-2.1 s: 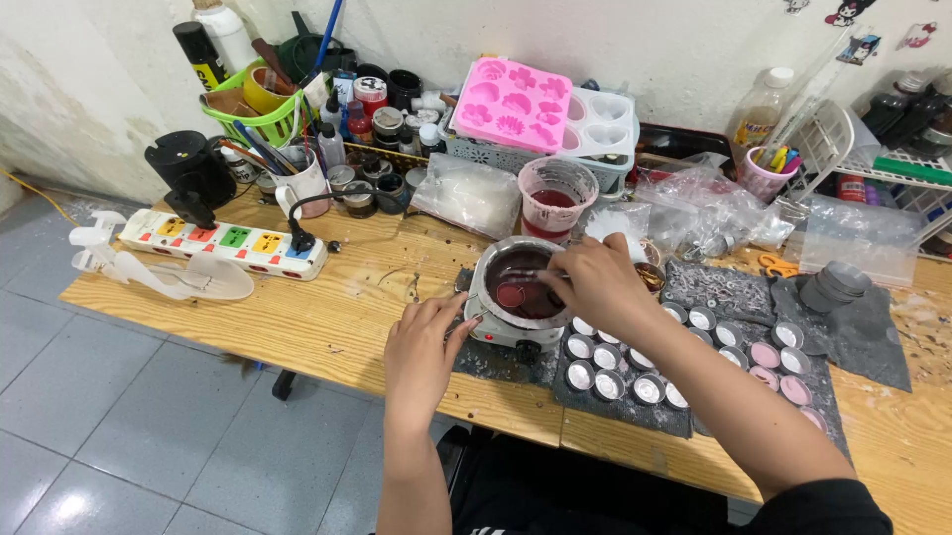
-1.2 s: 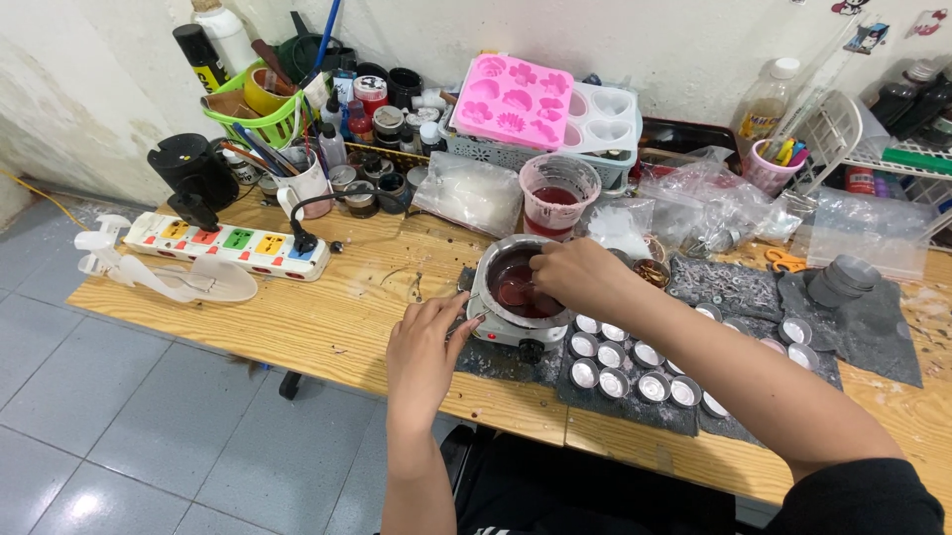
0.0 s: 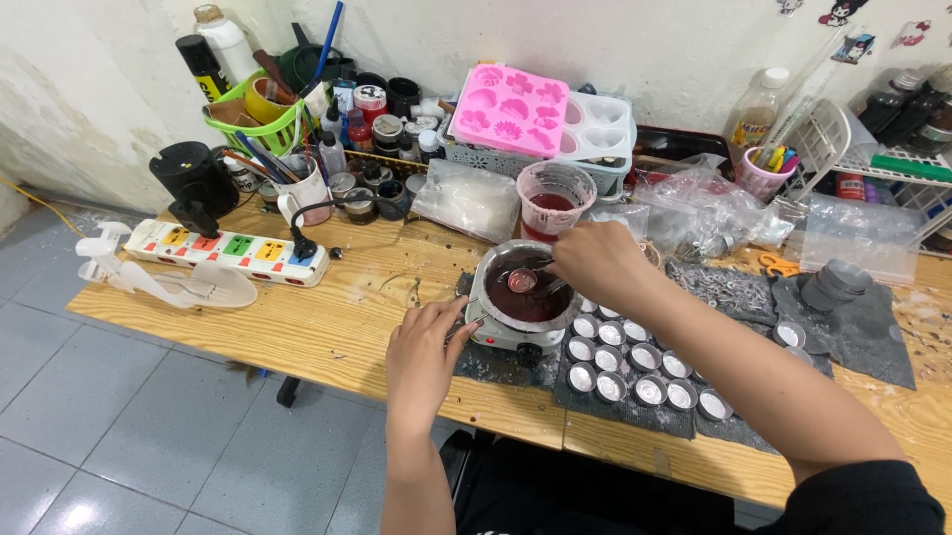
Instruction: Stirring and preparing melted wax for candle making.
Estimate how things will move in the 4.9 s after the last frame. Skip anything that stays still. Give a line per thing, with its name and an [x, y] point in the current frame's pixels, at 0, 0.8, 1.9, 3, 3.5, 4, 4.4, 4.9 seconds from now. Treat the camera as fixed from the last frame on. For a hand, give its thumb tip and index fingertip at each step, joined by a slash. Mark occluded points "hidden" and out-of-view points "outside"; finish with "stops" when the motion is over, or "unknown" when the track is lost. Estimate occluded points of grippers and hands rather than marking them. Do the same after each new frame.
metal tweezers: [543, 266] [588, 311] [602, 310] [744, 306] [795, 313] [803, 312] [698, 343] [647, 366]
metal tealight cup: [521, 279] [557, 306] [566, 305] [689, 307] [759, 326] stops
right hand: [551, 277]/[579, 266] [603, 331]/[612, 327] [609, 323]/[619, 323] [745, 311]/[765, 316] [801, 317]/[806, 323] [785, 317]/[810, 315] [677, 352]/[681, 323] [649, 321]/[659, 299]

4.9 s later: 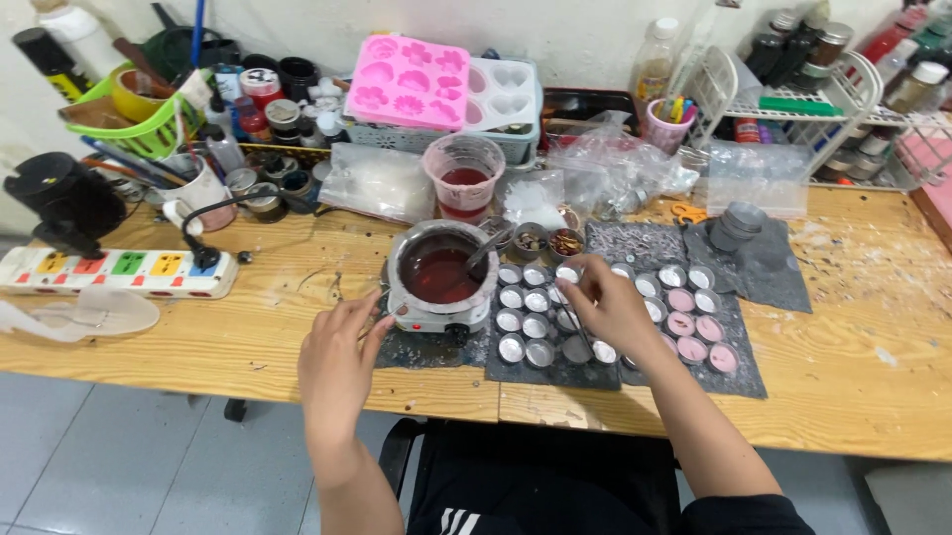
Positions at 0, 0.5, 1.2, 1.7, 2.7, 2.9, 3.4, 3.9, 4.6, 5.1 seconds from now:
metal spoon: [486, 248] [462, 249] [471, 265] [469, 241] [488, 260] [487, 270] [495, 266] stops
metal tweezers: [579, 325] [579, 325] [579, 325] [579, 325] [579, 325] [579, 325] [569, 313] [561, 244] [444, 260] [494, 231]
right hand: [561, 286]/[570, 263] [492, 224]/[483, 230] [516, 225]/[501, 243] [494, 248]/[491, 245] [501, 242]/[490, 251] [490, 257]/[486, 251] [568, 310]/[589, 309] [561, 258]/[568, 248] [487, 266]/[476, 265] [533, 245]/[531, 237]

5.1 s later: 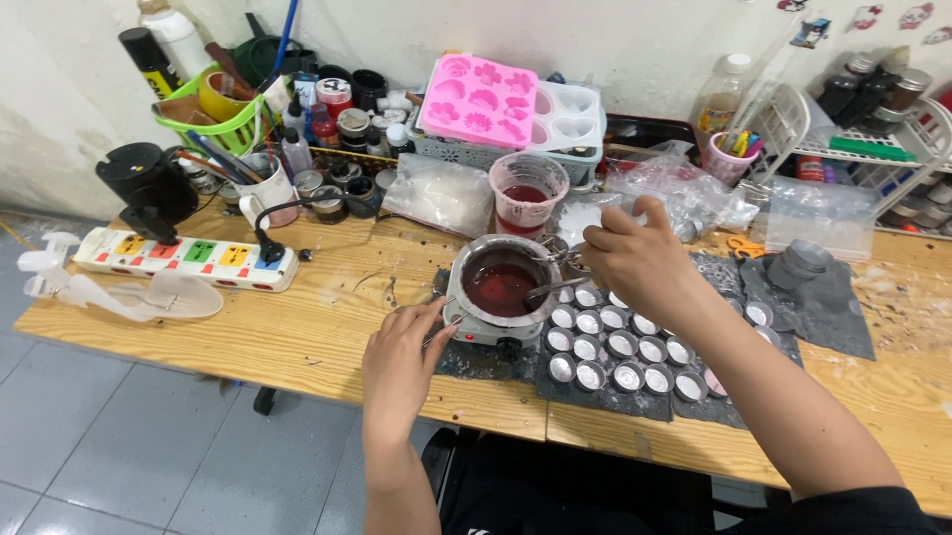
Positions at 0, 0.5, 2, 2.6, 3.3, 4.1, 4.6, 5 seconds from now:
metal tweezers: [567, 254] [748, 243] [803, 341] [822, 333] [594, 304] [658, 329] [641, 359] [641, 359]
tealight cup with pink wax: [716, 382] [716, 382] [716, 382] [713, 344] [517, 296] [495, 283] stops
right hand: [597, 270]/[595, 262] [737, 251]/[748, 251] [762, 339]/[773, 340] [776, 330]/[785, 325] [525, 297]/[531, 286] [629, 337]/[638, 338] [594, 307]/[603, 292] [575, 251]/[556, 270]

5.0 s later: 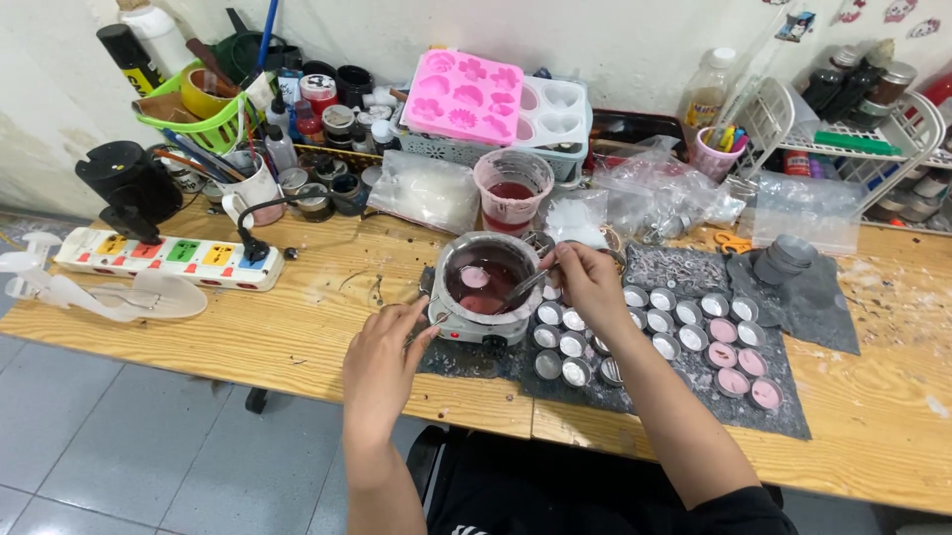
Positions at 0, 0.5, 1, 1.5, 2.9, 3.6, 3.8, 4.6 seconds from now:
metal spoon: [530, 279] [521, 240] [520, 256] [517, 254] [496, 276] [506, 271] [500, 274] [520, 265]
tealight cup with pink wax: [474, 276] [474, 276] [487, 279] [480, 297] [479, 283] [489, 284] [481, 296] [483, 288]
right hand: [561, 247]/[543, 267] [552, 225]/[544, 231] [538, 249]/[538, 248] [538, 250]/[536, 249] [513, 284]/[509, 275] [519, 280]/[521, 272] [519, 284]/[517, 279] [534, 265]/[541, 264]

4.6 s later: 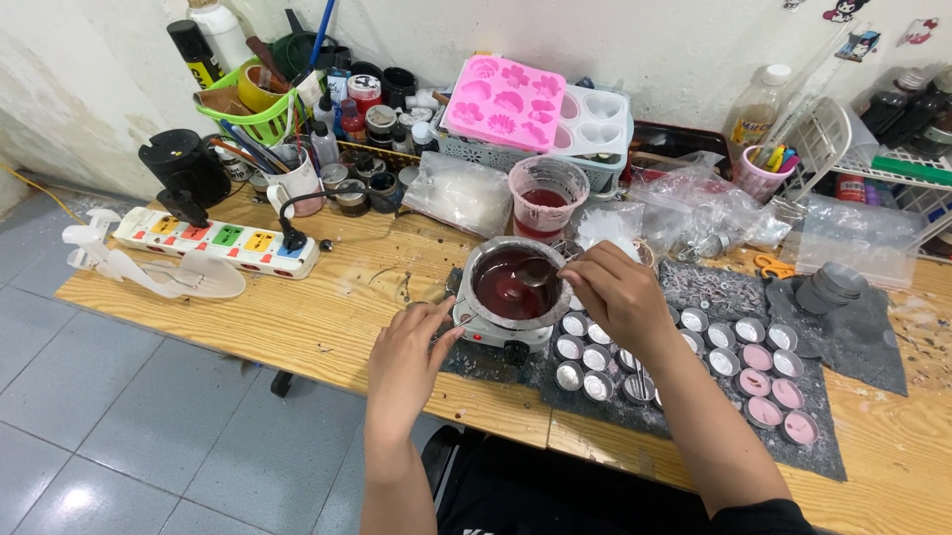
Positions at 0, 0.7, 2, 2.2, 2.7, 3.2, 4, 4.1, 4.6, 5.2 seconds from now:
tealight cup with pink wax: [509, 293] [531, 299] [526, 291] [526, 293] [519, 299] [521, 298] [525, 303] [529, 297] [527, 293] [524, 286]
left hand: [462, 333]/[451, 302] [461, 333]/[453, 301] [459, 329]/[450, 297] [457, 326]/[448, 296] [466, 322]/[443, 295] [469, 321]/[446, 297] [474, 325]/[449, 307] [475, 325]/[449, 306] [462, 310]/[445, 279] [455, 294]/[446, 263]
right hand: [562, 273]/[569, 272] [552, 281]/[565, 275] [558, 285]/[557, 276] [554, 290]/[559, 281] [548, 294]/[551, 285] [547, 290]/[552, 282] [559, 283]/[561, 279] [556, 282]/[563, 275] [561, 274]/[566, 270] [559, 282]/[560, 278]

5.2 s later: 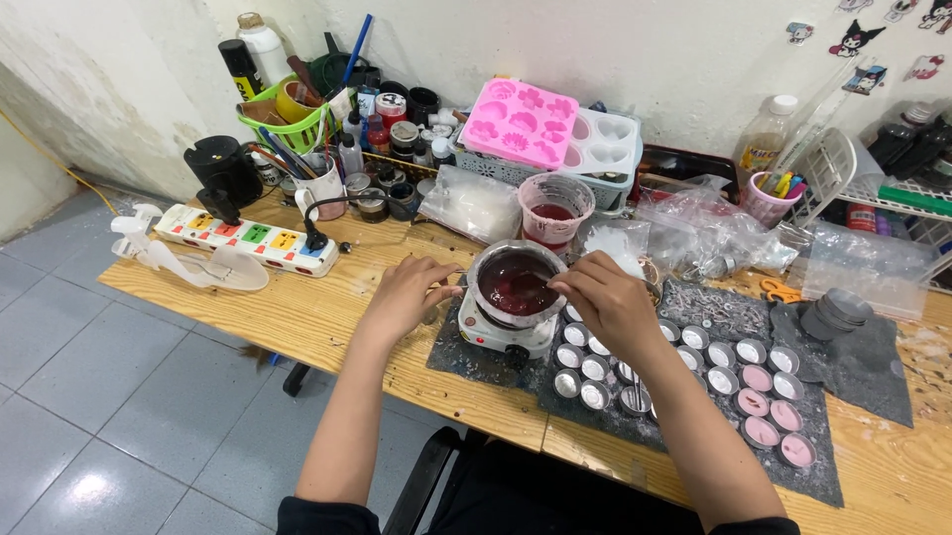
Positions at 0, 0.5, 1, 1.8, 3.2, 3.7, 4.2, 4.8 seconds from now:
metal spoon: [535, 279] [536, 275] [541, 287] [556, 266] [572, 283] [572, 283] [572, 283] hidden
metal tweezers: [637, 389] [637, 389] [637, 389] [637, 389] [637, 389] [646, 353] [660, 303] [529, 281]
left hand: [460, 296]/[454, 267] [467, 298]/[460, 274] [476, 317]/[461, 294] [484, 318]/[464, 296] stops
right hand: [556, 285]/[557, 282] [549, 290]/[552, 282] [560, 290]/[557, 284] [573, 268]/[571, 270] [644, 323]/[657, 329] [638, 365]/[657, 379] [666, 301]/[661, 296] [541, 288]/[556, 282]

